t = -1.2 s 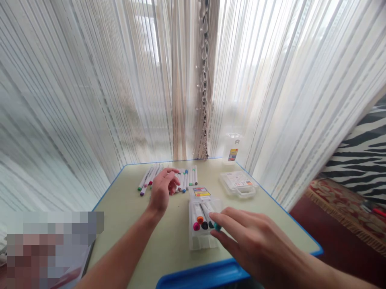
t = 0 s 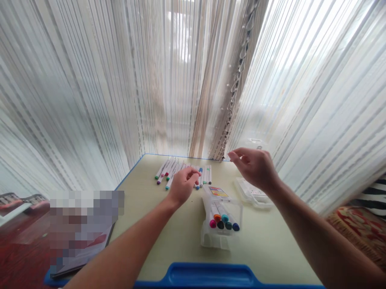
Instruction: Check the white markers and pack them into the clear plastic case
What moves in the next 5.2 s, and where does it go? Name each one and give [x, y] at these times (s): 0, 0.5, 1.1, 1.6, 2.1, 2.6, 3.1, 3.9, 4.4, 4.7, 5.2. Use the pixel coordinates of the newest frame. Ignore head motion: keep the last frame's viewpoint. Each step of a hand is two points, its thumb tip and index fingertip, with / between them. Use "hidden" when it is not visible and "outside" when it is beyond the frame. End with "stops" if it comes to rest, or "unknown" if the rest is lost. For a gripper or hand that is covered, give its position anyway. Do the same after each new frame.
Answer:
white marker with green ends: [161, 169] [161, 169] [161, 169] [161, 169] [161, 169] [156, 158] [215, 162] [211, 171] [219, 172] [221, 172] [223, 173]
left hand: [199, 175]/[200, 178] [200, 179]/[203, 182] [204, 183]/[204, 187] [175, 161]/[176, 160] [164, 174]/[161, 169] [158, 166]/[155, 162] [208, 170]/[208, 168] [197, 168]/[201, 170] [200, 169]/[204, 173] [203, 170]/[207, 172] [203, 170]/[207, 172]
right hand: [230, 157]/[230, 163] [220, 176]/[217, 174] [219, 177]/[216, 177] [220, 177]/[216, 177] [221, 178]/[217, 178] [222, 177]/[218, 178] [235, 165]/[225, 161] [228, 169]/[224, 171] [241, 170]/[235, 171] [245, 169]/[236, 171] [246, 170]/[237, 171]

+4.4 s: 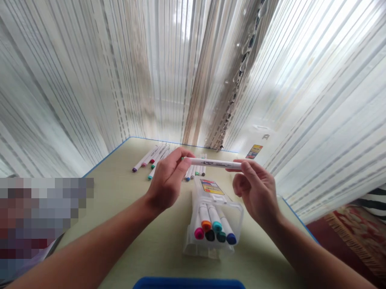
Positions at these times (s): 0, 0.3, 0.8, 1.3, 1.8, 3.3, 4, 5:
left hand: [189, 158]/[194, 163] [193, 159]/[198, 162] [193, 159]/[198, 162] [191, 155]/[198, 161] [198, 158]/[198, 160] [200, 161]/[199, 160] [190, 157]/[197, 156] [204, 164]/[200, 164]
right hand: [244, 162]/[235, 163] [249, 161]/[237, 163] [251, 162]/[238, 162] [249, 163]/[236, 165] [246, 163]/[237, 164] [239, 165]/[235, 164] [246, 161]/[234, 158] [232, 168]/[232, 166]

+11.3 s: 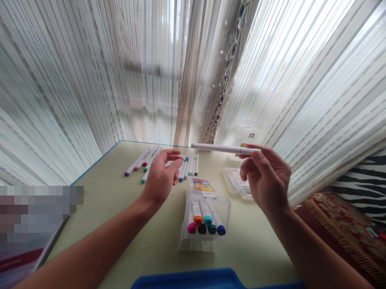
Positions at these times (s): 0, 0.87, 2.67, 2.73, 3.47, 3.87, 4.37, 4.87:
white marker with green ends: [225, 149] [305, 216] hidden [236, 227] [215, 210] stops
left hand: [184, 160]/[181, 155] [181, 160]/[178, 156] [182, 162]/[180, 158] [182, 162]/[180, 158] [183, 162]/[181, 159] [182, 163]/[182, 160] [183, 163]/[182, 160] [183, 163]/[184, 168]
right hand: [255, 151]/[248, 147] [377, 228]/[349, 208] unknown

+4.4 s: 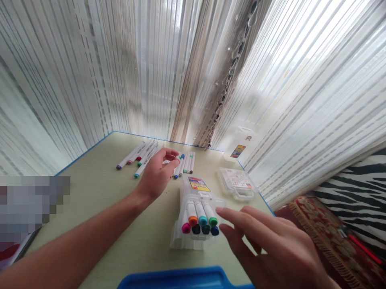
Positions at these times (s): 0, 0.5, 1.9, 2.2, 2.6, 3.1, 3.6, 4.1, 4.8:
white marker with purple ends: [130, 156] [130, 156] hidden hidden hidden [130, 134] [192, 149] [200, 161] [205, 161]
left hand: [179, 161]/[179, 157] [179, 161]/[180, 166] [159, 150]/[159, 153] [131, 150]/[131, 147] [125, 159]/[124, 160] [124, 142]/[124, 141] [178, 156]/[180, 152] [188, 165]/[190, 162] [183, 155]/[185, 156]
right hand: [231, 227]/[220, 215] [212, 157]/[221, 170] [204, 174]/[201, 175] [204, 174]/[201, 176] [204, 174]/[201, 176] [204, 174]/[200, 177] [207, 167]/[204, 161] [214, 164]/[211, 155] [227, 157]/[220, 174]

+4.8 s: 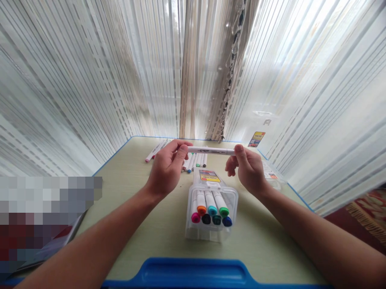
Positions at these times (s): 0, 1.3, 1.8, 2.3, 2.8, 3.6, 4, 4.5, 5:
left hand: [189, 146]/[192, 148] [188, 149]/[192, 148] [196, 153]/[196, 152] [193, 151]/[195, 152] [199, 156]/[195, 154] [200, 157]/[193, 155] [188, 148]/[194, 147] [201, 154]/[193, 153] [187, 144]/[193, 143]
right hand: [237, 144]/[234, 164] [245, 143]/[239, 156] [247, 142]/[243, 167] [232, 153]/[232, 147] [227, 154]/[230, 153] [226, 154]/[229, 153] [238, 145]/[230, 148] [223, 154]/[227, 152] [238, 144]/[229, 143]

